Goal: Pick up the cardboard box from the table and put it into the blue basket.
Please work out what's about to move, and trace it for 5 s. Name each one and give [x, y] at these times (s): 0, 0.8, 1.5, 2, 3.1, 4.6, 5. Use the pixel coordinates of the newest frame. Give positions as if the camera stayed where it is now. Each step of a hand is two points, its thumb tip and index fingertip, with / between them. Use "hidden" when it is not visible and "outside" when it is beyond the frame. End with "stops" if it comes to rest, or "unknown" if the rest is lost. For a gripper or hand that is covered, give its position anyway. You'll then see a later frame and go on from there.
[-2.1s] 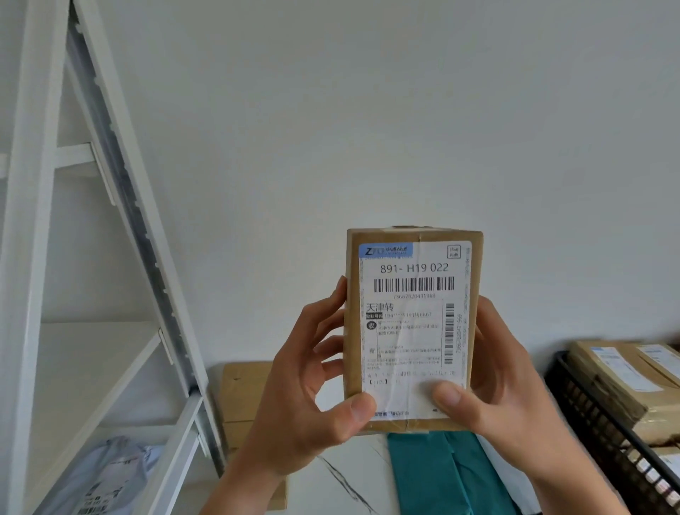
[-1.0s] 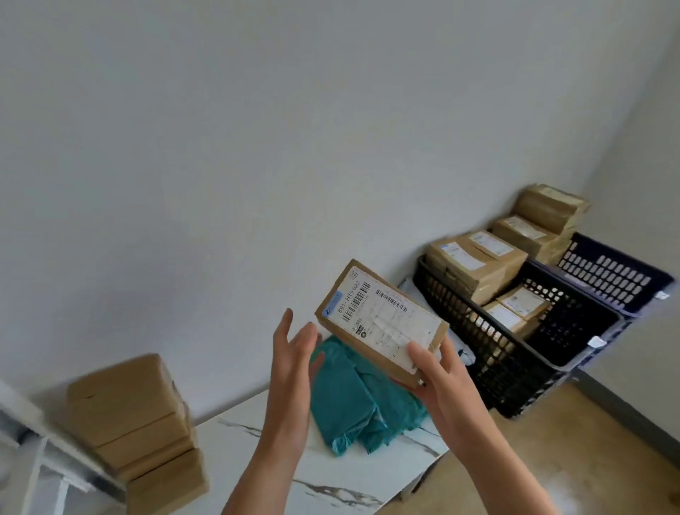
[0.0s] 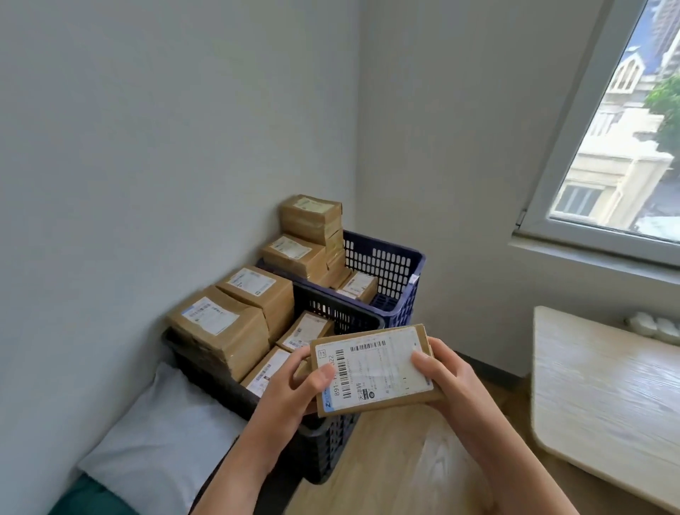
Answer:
small cardboard box with shipping label: [374, 370] [377, 251] [340, 275] [339, 278] [351, 253] hidden hidden
left hand: [336, 371]/[336, 349] [327, 251]/[331, 254] [343, 269]/[340, 269] [336, 281]/[339, 284] [298, 259]/[286, 256] unknown
right hand: [412, 356]/[402, 336] [386, 230]/[393, 233] [342, 259]/[345, 269] [359, 273]/[347, 276] [328, 228]/[310, 231] outside outside

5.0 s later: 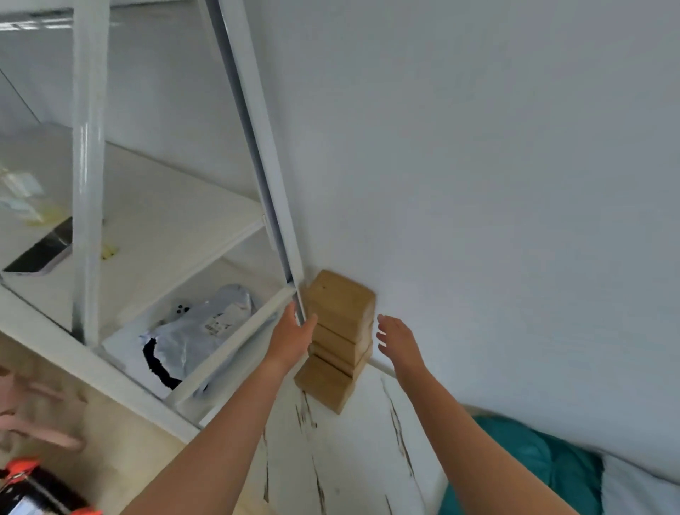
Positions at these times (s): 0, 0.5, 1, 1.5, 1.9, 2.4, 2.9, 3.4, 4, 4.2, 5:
small cardboard box with shipping label: [341, 302] [350, 302] [414, 303] [478, 313] [485, 297] [470, 292] [498, 278] [481, 261] [578, 211] [590, 201] [518, 244]
left hand: [314, 310]/[297, 296] [317, 285]/[312, 280] [350, 278]/[349, 273] [388, 320]/[394, 288] [356, 274]/[395, 250] [344, 251]/[377, 242] [386, 293]/[407, 247] [407, 303]/[417, 239] [394, 279]/[424, 142] [399, 274]/[426, 126] [421, 285]/[436, 228]
right hand: [377, 318]/[376, 319] [353, 298]/[362, 304] [451, 315]/[448, 317] [575, 372]/[549, 354] [535, 364]/[531, 334] [506, 333]/[507, 340] [535, 273]/[546, 257] [436, 303]/[530, 231] [418, 305]/[659, 93] [440, 313]/outside [442, 286]/[538, 227]

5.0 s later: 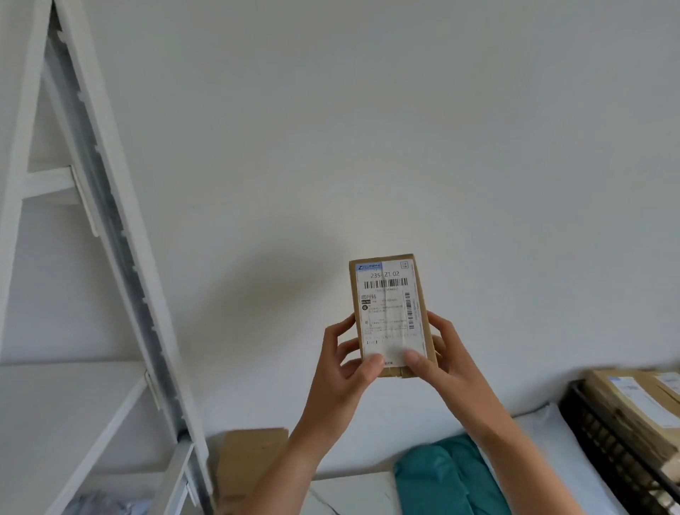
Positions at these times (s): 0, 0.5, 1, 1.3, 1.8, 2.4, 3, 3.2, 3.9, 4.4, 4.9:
small cardboard box with shipping label: [391, 315] [478, 458] outside outside outside outside outside outside outside outside outside
left hand: [385, 361]/[362, 323] [427, 447]/[407, 418] outside outside outside outside outside outside outside outside outside
right hand: [405, 354]/[416, 305] [525, 482]/[524, 467] outside outside outside outside outside outside outside outside outside

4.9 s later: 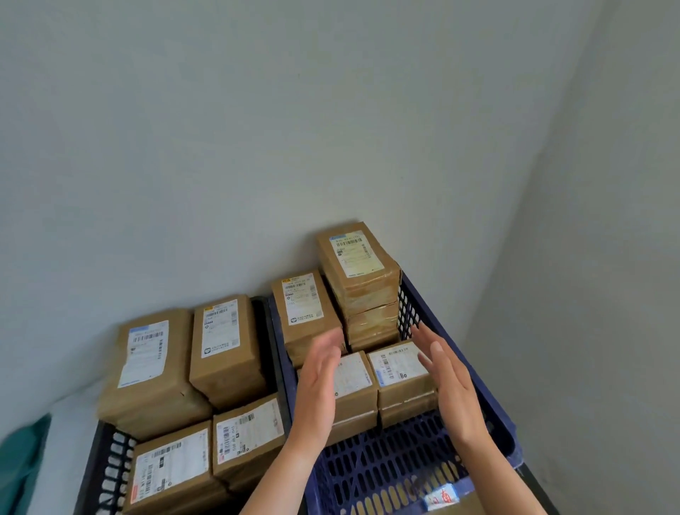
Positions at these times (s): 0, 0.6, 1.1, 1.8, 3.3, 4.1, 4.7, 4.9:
left hand: [338, 349]/[345, 328] [161, 410]/[182, 381] outside outside outside outside outside outside
right hand: [435, 342]/[416, 322] [294, 358]/[284, 339] outside outside outside outside outside outside

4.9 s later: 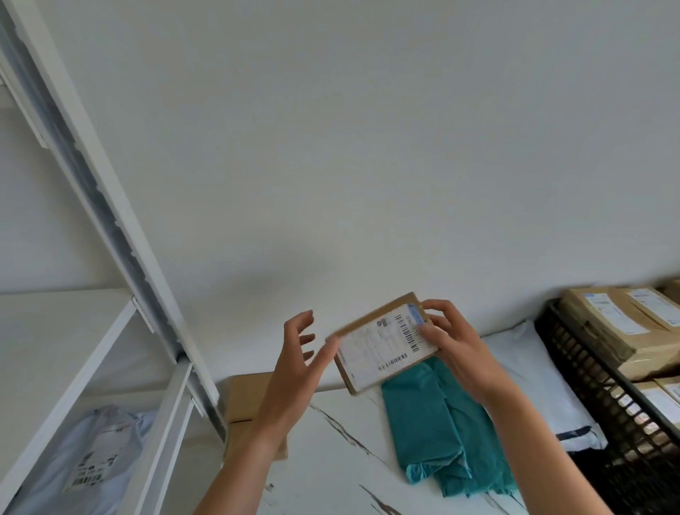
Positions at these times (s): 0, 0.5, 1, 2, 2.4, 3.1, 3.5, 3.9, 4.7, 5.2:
small cardboard box with shipping label: [382, 343] [360, 328] [381, 320] [403, 264] [382, 273] [439, 407] [637, 511] outside outside outside
left hand: [335, 339]/[322, 316] [361, 346]/[338, 319] [375, 356]/[353, 305] [386, 327]/[365, 250] [376, 313]/[353, 267] [411, 390]/[403, 370] [593, 491]/[562, 474] outside outside outside
right hand: [415, 326]/[413, 310] [383, 338]/[392, 304] [393, 360]/[404, 308] [420, 327]/[433, 253] [396, 310]/[400, 276] [462, 435]/[479, 425] outside outside outside outside

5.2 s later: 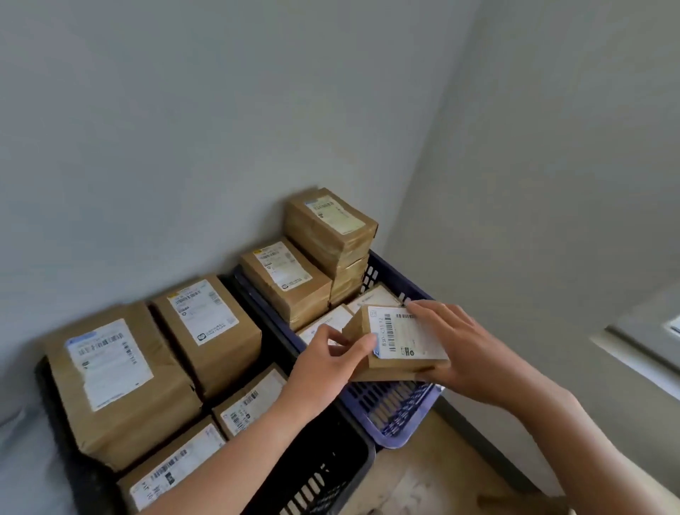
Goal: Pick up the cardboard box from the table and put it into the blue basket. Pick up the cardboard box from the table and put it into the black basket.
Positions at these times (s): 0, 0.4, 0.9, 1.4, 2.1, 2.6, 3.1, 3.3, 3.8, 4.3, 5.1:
small cardboard box with shipping label: [398, 341] [370, 295] [351, 298] [354, 292] [364, 293] stops
left hand: [375, 335]/[352, 343] [353, 323]/[349, 319] [355, 325]/[349, 323] [382, 299]/[374, 274] [387, 305]/[372, 276] [390, 313]/[389, 280] [390, 304]/[385, 281] [396, 298]/[389, 270] [365, 334]/[342, 334] [344, 330]/[341, 325] outside
right hand: [409, 372]/[403, 296] [409, 294]/[384, 250] [395, 293]/[374, 250] [398, 302]/[381, 268] [415, 298]/[407, 289] unknown

